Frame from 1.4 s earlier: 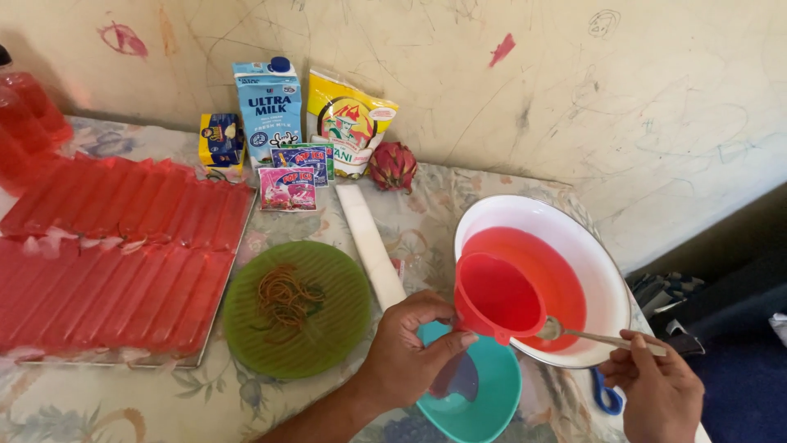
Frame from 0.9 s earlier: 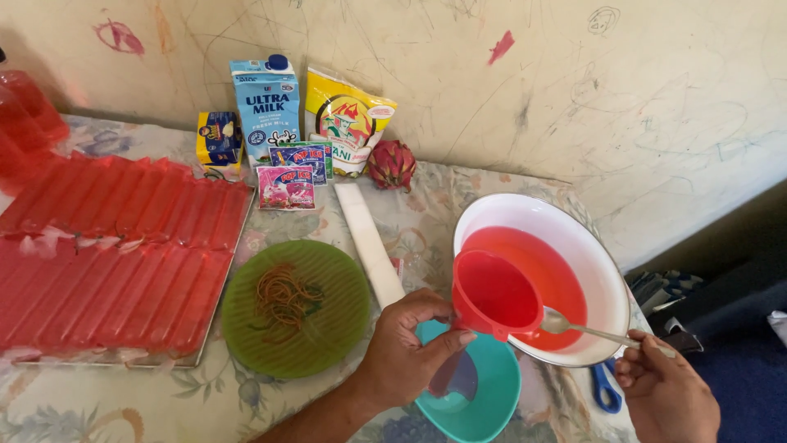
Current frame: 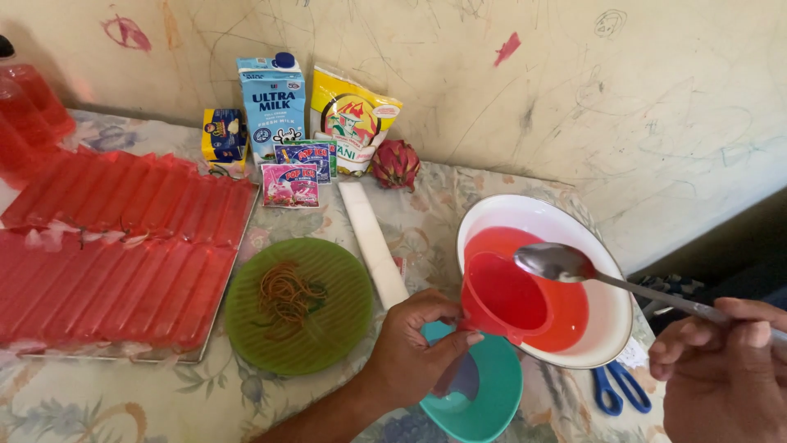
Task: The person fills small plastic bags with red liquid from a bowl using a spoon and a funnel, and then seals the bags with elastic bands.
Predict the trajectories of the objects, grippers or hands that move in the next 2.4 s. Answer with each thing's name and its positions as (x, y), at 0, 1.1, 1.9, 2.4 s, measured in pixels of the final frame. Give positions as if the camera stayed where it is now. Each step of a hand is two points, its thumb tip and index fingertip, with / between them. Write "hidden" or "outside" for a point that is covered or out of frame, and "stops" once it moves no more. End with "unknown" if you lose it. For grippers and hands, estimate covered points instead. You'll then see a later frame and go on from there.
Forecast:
metal spoon: (637, 289) (605, 341) (623, 295) (654, 303)
right hand: (755, 323)/(724, 306) (647, 347)/(632, 343) (700, 302)/(677, 292) (766, 334)/(732, 317)

